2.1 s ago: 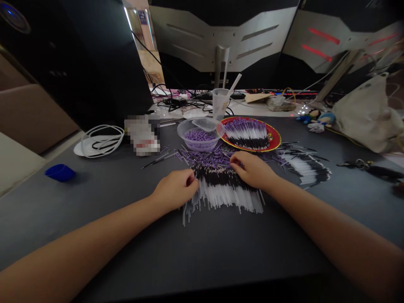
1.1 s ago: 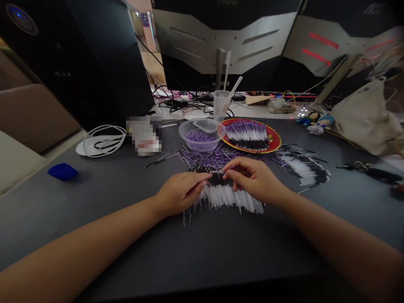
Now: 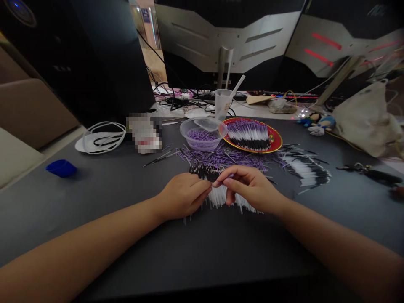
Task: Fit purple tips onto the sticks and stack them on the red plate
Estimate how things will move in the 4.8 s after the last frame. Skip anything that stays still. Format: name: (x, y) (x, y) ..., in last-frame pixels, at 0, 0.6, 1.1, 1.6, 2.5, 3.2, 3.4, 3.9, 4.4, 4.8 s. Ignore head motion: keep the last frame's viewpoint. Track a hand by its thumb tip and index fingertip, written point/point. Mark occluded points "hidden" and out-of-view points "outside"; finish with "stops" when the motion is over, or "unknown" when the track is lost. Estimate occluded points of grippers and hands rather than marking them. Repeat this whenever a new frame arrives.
clear stick with black end: (203, 191) (207, 190) (207, 184) (205, 183) (199, 181) (202, 185) (203, 186) (200, 184) (199, 177) hidden
small purple tip: (226, 178) (217, 187) (222, 180) hidden hidden hidden hidden hidden hidden hidden
left hand: (209, 190)/(208, 190) (208, 191)/(207, 194) (206, 186)/(212, 182) (206, 185)/(213, 181) (209, 183)/(211, 174) (210, 185)/(211, 183) (210, 187)/(212, 185) (208, 183)/(209, 181) (202, 176)/(212, 165) (202, 183)/(216, 169)
right hand: (223, 181)/(219, 182) (221, 190)/(219, 190) (227, 178)/(223, 179) (241, 158)/(237, 157) (233, 164)/(231, 164) (223, 178)/(219, 177) (220, 184)/(216, 179) (227, 175)/(221, 175) (231, 167)/(228, 164) (242, 157)/(239, 155)

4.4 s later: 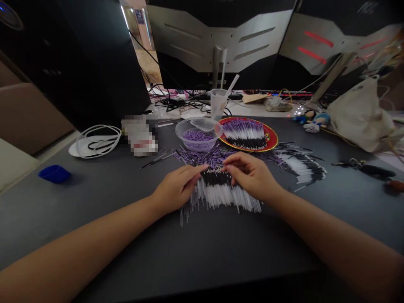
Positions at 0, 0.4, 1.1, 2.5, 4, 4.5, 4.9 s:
clear stick with black end: (195, 178) hidden hidden (205, 180) hidden hidden hidden
left hand: (197, 178)/(208, 166) (198, 185)/(212, 170) (196, 185)/(211, 172) (204, 183)/(209, 170) (195, 188)/(178, 194) (195, 178)/(182, 191) (197, 175)/(186, 187)
right hand: (227, 168)/(224, 165) (237, 157)/(234, 155) (237, 160)/(232, 160) (213, 184)/(216, 188) (249, 163)/(249, 166) (250, 168)/(250, 170) (247, 165)/(245, 165)

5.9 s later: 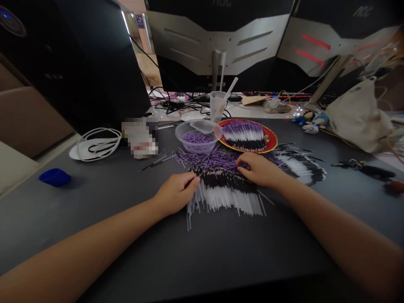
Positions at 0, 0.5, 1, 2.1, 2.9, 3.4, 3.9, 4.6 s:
clear stick with black end: (193, 180) (194, 179) (193, 178) (195, 187) (205, 191) (195, 178) (183, 170) (198, 180)
small purple tip: hidden hidden (236, 162) (222, 176) (216, 182) (214, 169) hidden hidden
left hand: (200, 179)/(194, 190) (199, 178)/(199, 185) (198, 176)/(201, 179) (203, 185)/(208, 182) (207, 193)/(208, 193) (197, 174)/(202, 170) (189, 167)/(195, 161) (206, 183)/(208, 171)
right hand: (241, 168)/(238, 168) (241, 170)/(238, 170) (238, 164)/(234, 163) (225, 176)/(222, 176) (221, 183)/(216, 183) (218, 176)/(212, 171) (202, 174)/(200, 175) (215, 178)/(214, 177)

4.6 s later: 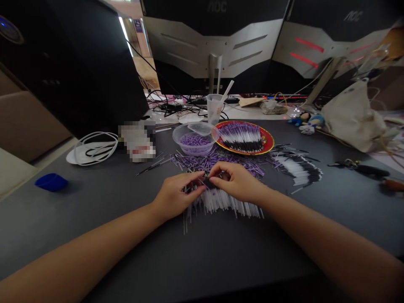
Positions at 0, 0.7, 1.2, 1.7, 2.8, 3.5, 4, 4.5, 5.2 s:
clear stick with black end: (194, 183) (189, 182) (194, 185) (195, 186) (198, 173) (201, 177) (199, 177) (202, 182) (223, 169)
left hand: (202, 186)/(204, 173) (198, 180)/(200, 178) (202, 187)/(205, 177) (201, 187)/(206, 179) (190, 181)/(204, 167) (191, 184)/(206, 172) (192, 184)/(205, 173) (199, 184)/(202, 181) (196, 180)/(196, 173)
right hand: (212, 180)/(211, 180) (214, 182)/(209, 182) (219, 180)/(217, 180) (219, 179)/(217, 178) (230, 160)/(229, 158) (224, 171)/(219, 170) (221, 173)/(217, 173) (210, 188)/(207, 184) (218, 170)/(219, 173)

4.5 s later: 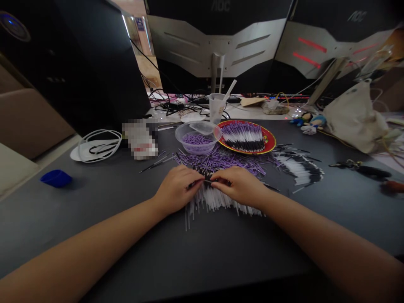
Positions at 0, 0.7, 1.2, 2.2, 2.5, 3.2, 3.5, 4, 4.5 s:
clear stick with black end: (205, 180) (225, 167) (255, 133) hidden hidden hidden hidden hidden hidden
clear stick with black end: hidden hidden hidden hidden hidden (193, 181) (192, 179) (181, 169) (186, 174)
small purple tip: hidden hidden hidden hidden hidden hidden hidden (233, 154) (229, 174)
left hand: (201, 182)/(204, 179) (199, 178)/(199, 171) (198, 182)/(188, 187) (196, 183)/(188, 189) (194, 181)/(190, 187) (199, 179)/(194, 184) (199, 176)/(193, 183) (186, 161)/(186, 167) (191, 168)/(193, 173)
right hand: (213, 186)/(209, 182) (221, 169)/(221, 172) (256, 131)/(256, 133) (222, 169)/(218, 165) (223, 170)/(219, 167) (215, 174)/(218, 177) (216, 173)/(219, 177) (231, 160)/(234, 160) (226, 183)/(228, 177)

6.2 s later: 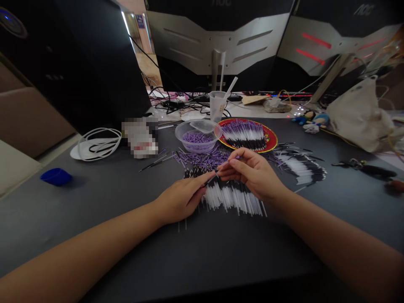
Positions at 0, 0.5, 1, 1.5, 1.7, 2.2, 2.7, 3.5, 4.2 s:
clear stick with black end: (206, 182) (205, 183) (201, 192) (202, 196) (202, 196) (187, 178) (195, 180) (205, 175) (205, 179)
small purple tip: (237, 157) (233, 162) (214, 184) (209, 192) (208, 192) (207, 185) (206, 177) (215, 173) hidden
left hand: (204, 191)/(214, 173) (203, 191)/(213, 176) (206, 195)/(205, 194) (205, 197)/(202, 197) (205, 197)/(203, 198) (195, 175)/(200, 171) (194, 181)/(201, 175) (211, 174)/(224, 162) (210, 178)/(220, 173)
right hand: (231, 160)/(231, 160) (230, 162)/(232, 163) (218, 183)/(217, 183) (214, 192)/(209, 193) (214, 193)/(209, 194) (217, 162)/(216, 164) (213, 160)/(214, 163) (225, 159)/(223, 157) (226, 158)/(227, 157)

